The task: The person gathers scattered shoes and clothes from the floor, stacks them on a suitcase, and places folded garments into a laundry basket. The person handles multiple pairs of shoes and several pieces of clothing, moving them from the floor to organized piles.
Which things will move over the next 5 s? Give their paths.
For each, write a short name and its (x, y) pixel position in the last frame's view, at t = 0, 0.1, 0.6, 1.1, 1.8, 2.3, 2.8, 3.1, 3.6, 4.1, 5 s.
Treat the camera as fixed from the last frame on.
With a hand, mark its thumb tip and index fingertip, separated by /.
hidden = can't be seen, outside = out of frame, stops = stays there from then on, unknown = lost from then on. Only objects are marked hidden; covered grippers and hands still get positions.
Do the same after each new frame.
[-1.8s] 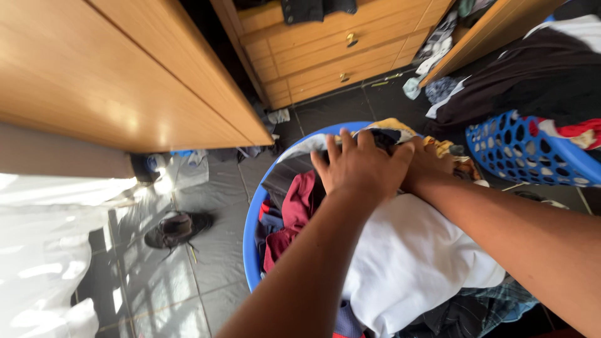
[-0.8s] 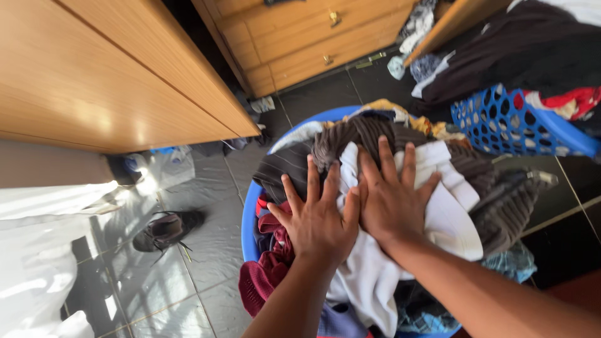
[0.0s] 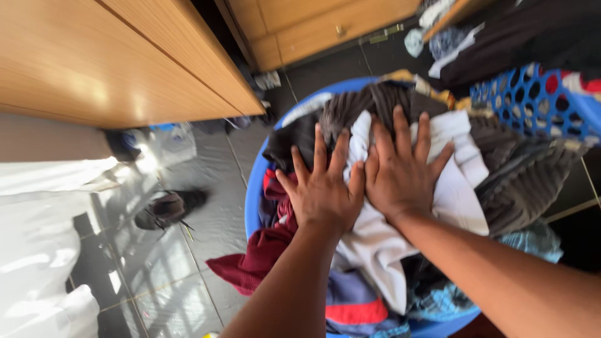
bundle of clothes with white garment: (390, 202) (391, 203) (421, 201) (421, 201) (421, 201) hidden hidden hidden hidden hidden hidden
left hand: (361, 165)/(344, 129) (361, 168)/(341, 133) (358, 182)/(325, 147) outside/(152, 299) outside outside outside outside outside outside outside
right hand: (372, 150)/(376, 117) (371, 157)/(376, 121) (356, 174)/(358, 131) outside/(204, 318) outside outside outside outside outside outside outside

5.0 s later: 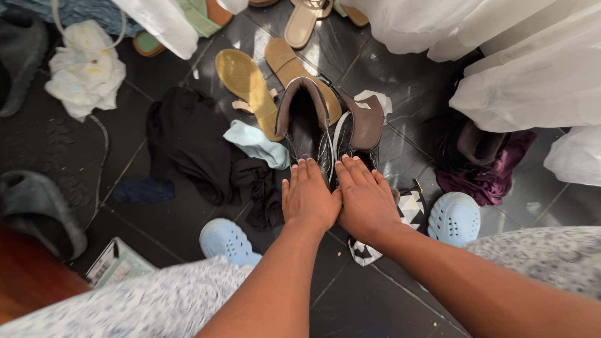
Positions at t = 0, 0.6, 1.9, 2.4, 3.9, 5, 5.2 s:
black high-top sneaker with brown lining: (358, 136) (362, 156) outside hidden hidden hidden hidden
left hand: (341, 189)/(308, 159) (326, 154)/(320, 151) unknown
right hand: (340, 197)/(341, 163) (331, 189)/(345, 148) unknown

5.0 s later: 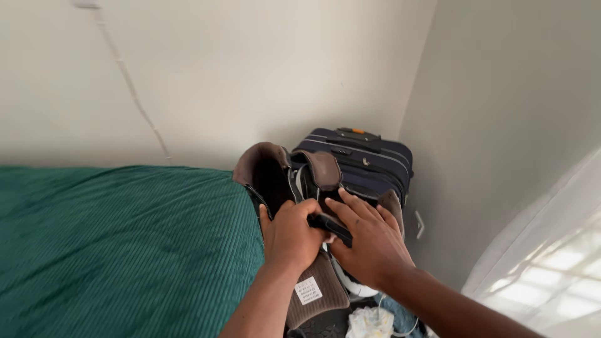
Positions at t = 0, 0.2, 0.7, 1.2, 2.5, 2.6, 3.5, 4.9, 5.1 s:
black high-top sneaker with brown lining and white tongue label: (282, 216) (292, 181) (304, 129) (303, 111) (274, 111) (274, 107) (303, 111) (365, 105) (367, 107)
black high-top sneaker with brown lining: (349, 216) (348, 183) (340, 131) (339, 112) (304, 112) (305, 107) (333, 110) (406, 122) (408, 125)
navy blue suitcase: (362, 174) (362, 174) (362, 174) (362, 174) (344, 129) (344, 121) (353, 83) stops
left hand: (333, 234)/(323, 227) (333, 196)/(327, 191) (335, 138)/(326, 135) (329, 120)/(322, 117) (292, 120)/(285, 117) (293, 116)/(285, 113) (325, 120)/(319, 116) (379, 108)/(378, 106) (381, 109)/(381, 108)
right hand: (337, 242)/(331, 197) (337, 205)/(333, 173) (347, 117)/(347, 112) (365, 118)/(364, 114) (352, 124)/(349, 125) (351, 118)/(348, 118) (360, 115)/(364, 112) (423, 113)/(422, 111) (425, 115)/(425, 113)

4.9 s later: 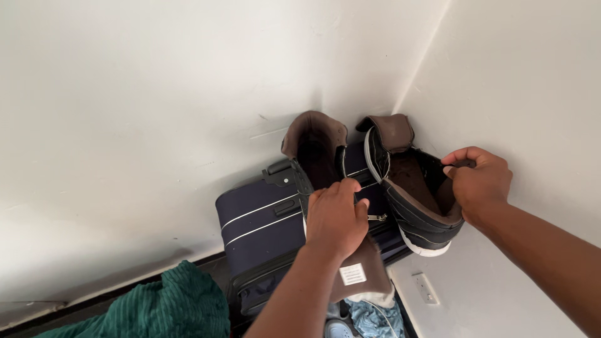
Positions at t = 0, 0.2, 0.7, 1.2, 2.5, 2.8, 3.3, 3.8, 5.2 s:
black high-top sneaker with brown lining and white tongue label: (329, 188) (333, 188) (337, 199) (315, 219) (354, 215) (355, 215) (357, 220) (352, 217) hidden
left hand: (365, 199)/(358, 185) (371, 201)/(364, 184) (311, 211)/(335, 199) (350, 226)/(334, 218) (337, 198)/(322, 154) (345, 183)/(327, 151) (359, 179)/(324, 154) (339, 189)/(312, 184) unknown
right hand: (450, 172)/(446, 165) (451, 172)/(449, 162) (387, 171)/(404, 181) (418, 185)/(417, 157) (391, 205)/(387, 171) (373, 191)/(386, 177) (364, 196)/(386, 190) (375, 227)/(416, 168) outside

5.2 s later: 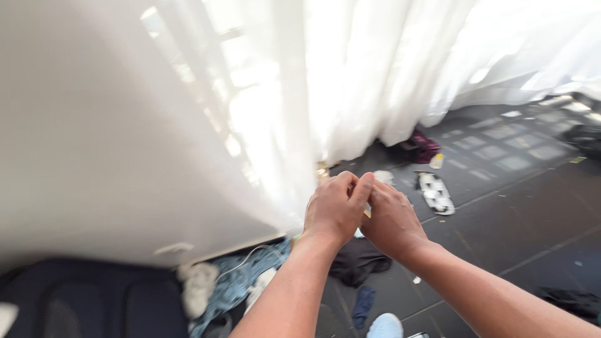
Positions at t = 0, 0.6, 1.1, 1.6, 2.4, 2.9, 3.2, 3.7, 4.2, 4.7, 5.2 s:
black low shoe with purple lining: hidden (404, 143) (404, 143) (404, 143) (404, 143) (404, 143) (404, 143) (406, 145) (424, 140) (440, 113) (457, 80)
left hand: (368, 177)/(358, 193) (527, 177)/(527, 165) (529, 107)/(526, 100) (496, 81)/(489, 77) (479, 100)/(469, 102) (447, 137)/(433, 130) (434, 147)/(417, 138) (427, 149)/(416, 145) (447, 144)/(437, 139) (469, 123)/(447, 112) (514, 74)/(497, 74)
right hand: (358, 208)/(353, 191) (535, 186)/(527, 169) (532, 117)/(524, 98) (505, 90)/(490, 75) (489, 96)/(479, 94) (454, 135)/(438, 132) (438, 147)/(420, 139) (428, 147)/(420, 146) (447, 141)/(439, 138) (469, 110)/(458, 105) (523, 61)/(497, 58)

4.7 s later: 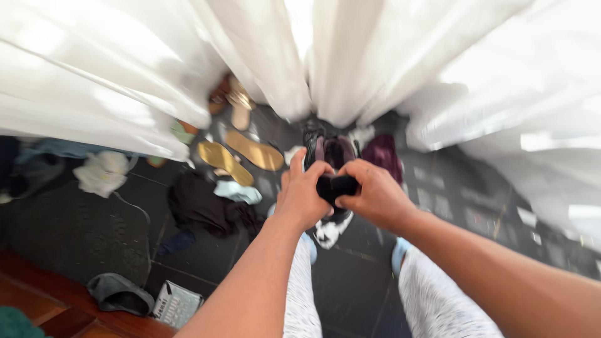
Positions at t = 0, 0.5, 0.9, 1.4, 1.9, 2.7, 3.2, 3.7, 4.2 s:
black low shoe with purple lining: (331, 164) (196, 191) outside hidden hidden hidden hidden outside outside
left hand: (332, 215)/(331, 173) (302, 265)/(256, 238) outside unknown
right hand: (341, 203)/(343, 182) (302, 274)/(234, 223) outside unknown

